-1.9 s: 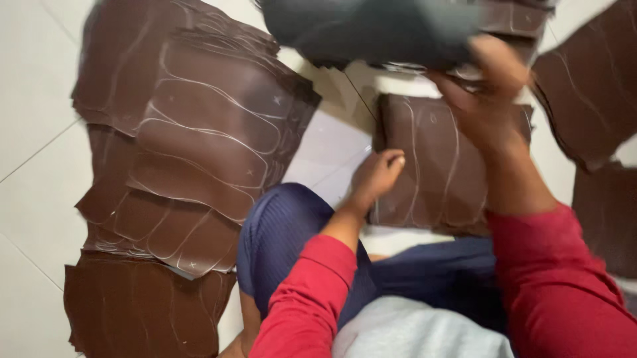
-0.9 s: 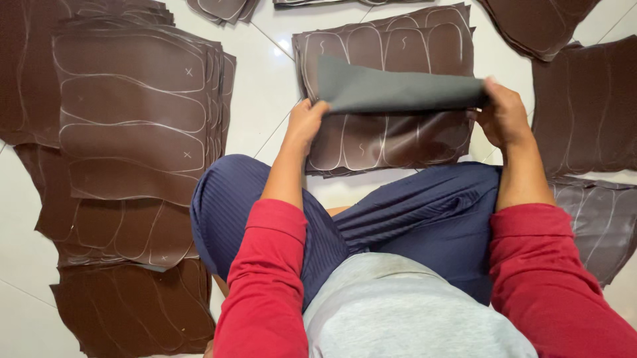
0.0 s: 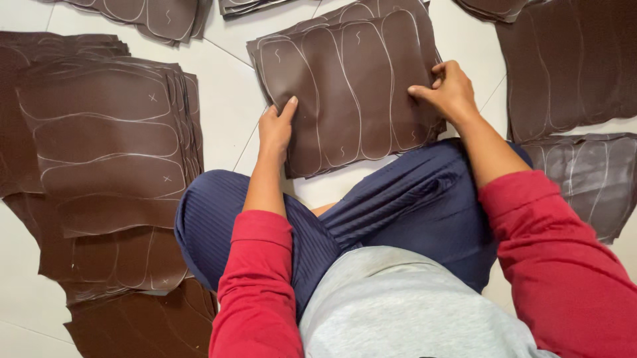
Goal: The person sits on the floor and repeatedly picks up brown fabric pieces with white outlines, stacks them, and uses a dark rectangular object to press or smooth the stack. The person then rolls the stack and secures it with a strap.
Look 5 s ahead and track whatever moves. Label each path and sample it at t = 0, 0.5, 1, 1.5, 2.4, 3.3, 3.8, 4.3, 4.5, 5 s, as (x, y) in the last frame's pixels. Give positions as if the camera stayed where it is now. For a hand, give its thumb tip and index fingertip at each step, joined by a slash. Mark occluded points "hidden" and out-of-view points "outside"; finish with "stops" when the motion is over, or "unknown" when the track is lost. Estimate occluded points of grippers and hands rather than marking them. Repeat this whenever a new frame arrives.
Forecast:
brown sheet with white outlines: (572, 65) (572, 65) (572, 65) (572, 89) (584, 95) (606, 93) (543, 81) (457, 63) (414, 55) (364, 81)
left hand: (293, 99)/(293, 104) (291, 99)/(292, 104) (294, 111)/(281, 105) (289, 117)/(285, 112) (292, 112)/(286, 115) (300, 115)/(289, 113) (304, 111)/(293, 109) (302, 106)/(295, 109) (301, 105)/(296, 111) (298, 101)/(299, 119)
right hand: (412, 92)/(437, 72) (417, 70)/(430, 64) (503, 86)/(522, 76) (528, 76)/(523, 68) (529, 88)/(536, 88) (599, 85)/(614, 81) unknown

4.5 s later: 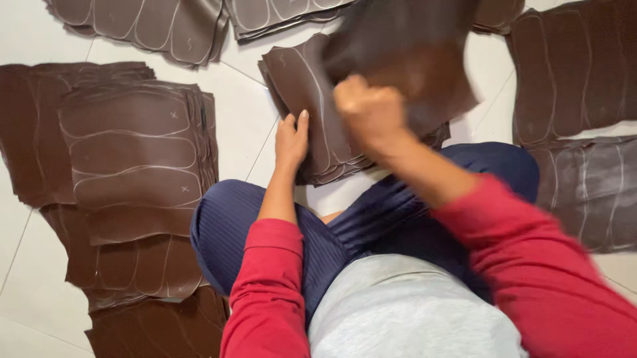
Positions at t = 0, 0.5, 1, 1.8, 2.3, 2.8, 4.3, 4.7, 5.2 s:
brown sheet with white outlines: (408, 55) (364, 84) (360, 86) (349, 99) stops
brown outlined sheet marked X: (587, 191) (587, 191) (587, 191) (587, 191) (625, 189) outside hidden (537, 132) (357, 127)
left hand: (305, 113)/(301, 119) (302, 110)/(304, 127) (293, 107)/(301, 121) (307, 121)/(260, 95) (303, 123)/(256, 95) (303, 126)/(256, 98) (308, 126)/(271, 92) (314, 125)/(299, 103) (294, 102)/(310, 104)
right hand: (363, 93)/(365, 97) (317, 105)/(320, 106) (312, 108)/(323, 74) (539, 172)/(564, 158) (532, 204)/(542, 205) (548, 211)/(553, 183) unknown

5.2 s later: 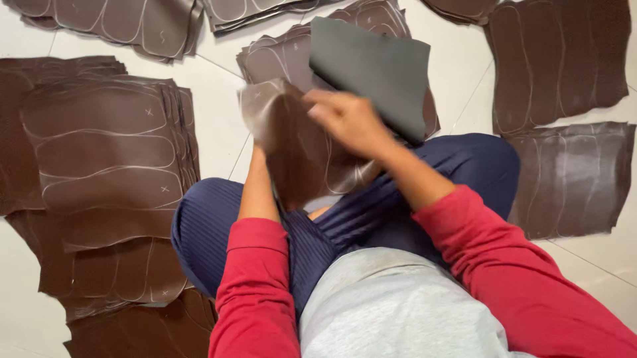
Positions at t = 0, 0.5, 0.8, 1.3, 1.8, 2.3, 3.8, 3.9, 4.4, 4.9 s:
brown outlined sheet marked X: (338, 114) (341, 118) (346, 117) (298, 138) (317, 131) (319, 117) (339, 100) (340, 98) (338, 85) (341, 75)
left hand: (276, 93)/(292, 95) (286, 97)/(292, 98) (282, 99)/(291, 100) (278, 102)/(288, 101) (276, 103)/(286, 100) (270, 97)/(281, 93) (257, 94)/(269, 98) (277, 98)/(280, 104) (277, 96)/(269, 104) (297, 96)/(252, 91)
right hand: (323, 112)/(320, 94) (412, 70)/(430, 62) (427, 58)/(436, 54) (310, 219)/(303, 205) (365, 114)/(390, 101) (366, 89)/(367, 72) (397, 76)/(395, 66) (399, 73)/(399, 63) (401, 77)/(422, 46) (331, 115)/(341, 68)

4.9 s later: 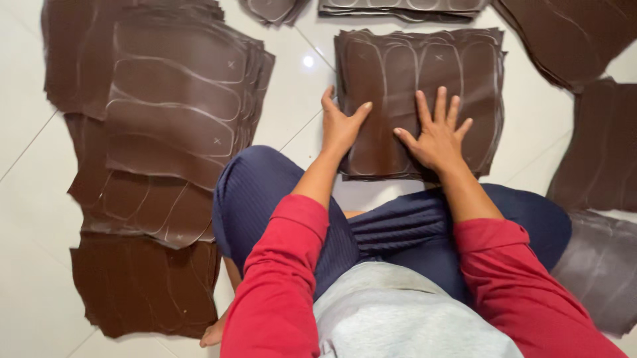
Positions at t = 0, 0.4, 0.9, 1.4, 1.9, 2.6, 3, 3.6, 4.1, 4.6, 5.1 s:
stack of brown outlined sheets: hidden hidden (419, 104) (421, 100) (468, 111) (418, 117) (367, 115) (133, 80) (146, 85) (166, 97) (132, 97)
left hand: (369, 104)/(327, 85) (377, 114)/(365, 108) (371, 115)/(360, 108) (379, 106)/(373, 104) (484, 76)/(475, 61) (369, 77)/(379, 56) (301, 98)/(284, 63) unknown
right hand: (394, 133)/(419, 93) (396, 132)/(421, 91) (397, 130)/(427, 89) (455, 98)/(486, 79) (490, 86)/(478, 91) (475, 133)/(466, 123) (437, 114)/(436, 104) (208, 91)/(216, 78) (204, 107)/(213, 97) (233, 101)/(245, 101) (219, 91)/(222, 82)

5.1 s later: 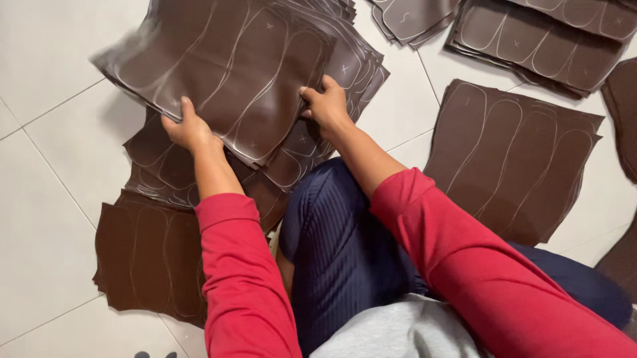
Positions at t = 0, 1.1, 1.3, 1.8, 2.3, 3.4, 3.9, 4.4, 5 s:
brown outlined sheet marked I: (513, 159) (513, 159) (507, 168) (541, 176) (524, 173) (486, 158) stops
brown outlined sheet marked O: (623, 114) (623, 114) (623, 114) (623, 114) (623, 114) (623, 114) (623, 114) (623, 114) (625, 128)
left hand: (182, 94)/(169, 93) (420, 111)/(407, 103) (423, 152)/(404, 140) (428, 174)/(416, 167) (427, 188)/(417, 181) (405, 176)/(390, 163) (417, 179)/(401, 151) (419, 179)/(408, 151) (417, 179)/(407, 152)
right hand: (304, 90)/(307, 82) (427, 203)/(441, 177) (426, 194)/(441, 175) (495, 187)/(505, 178) (467, 193)/(473, 173) (464, 182)/(508, 164) (524, 158)/(563, 151) (606, 147)/(616, 141) (627, 151)/(633, 145)

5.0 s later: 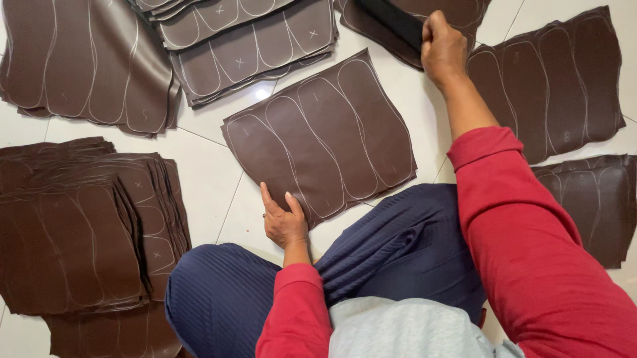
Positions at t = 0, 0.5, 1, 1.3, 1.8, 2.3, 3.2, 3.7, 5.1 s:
brown outlined sheet marked O: (413, 22) (397, 21) (206, 106) (302, 181) (321, 148) (318, 146) (321, 135) (318, 118) (310, 119)
brown outlined sheet marked S: (88, 62) (88, 62) (88, 62) (88, 62) (88, 62) (88, 62) (88, 62) (57, 97) (82, 105)
left hand: (289, 195)/(260, 183) (290, 193)/(260, 182) (292, 188)/(280, 176) (296, 189)/(285, 183) (299, 189)/(289, 187) (290, 192)/(289, 186) (320, 185)/(318, 176) (327, 183)/(332, 182) (329, 197)/(330, 190)
right hand: (431, 38)/(429, 31) (428, 13)/(425, 3) (365, 73)/(353, 73) (379, 137)/(363, 139) (406, 106)/(391, 108) (346, 165)/(332, 126) (206, 111)/(207, 97) (125, 65)/(141, 59) (158, 118)/(150, 88)

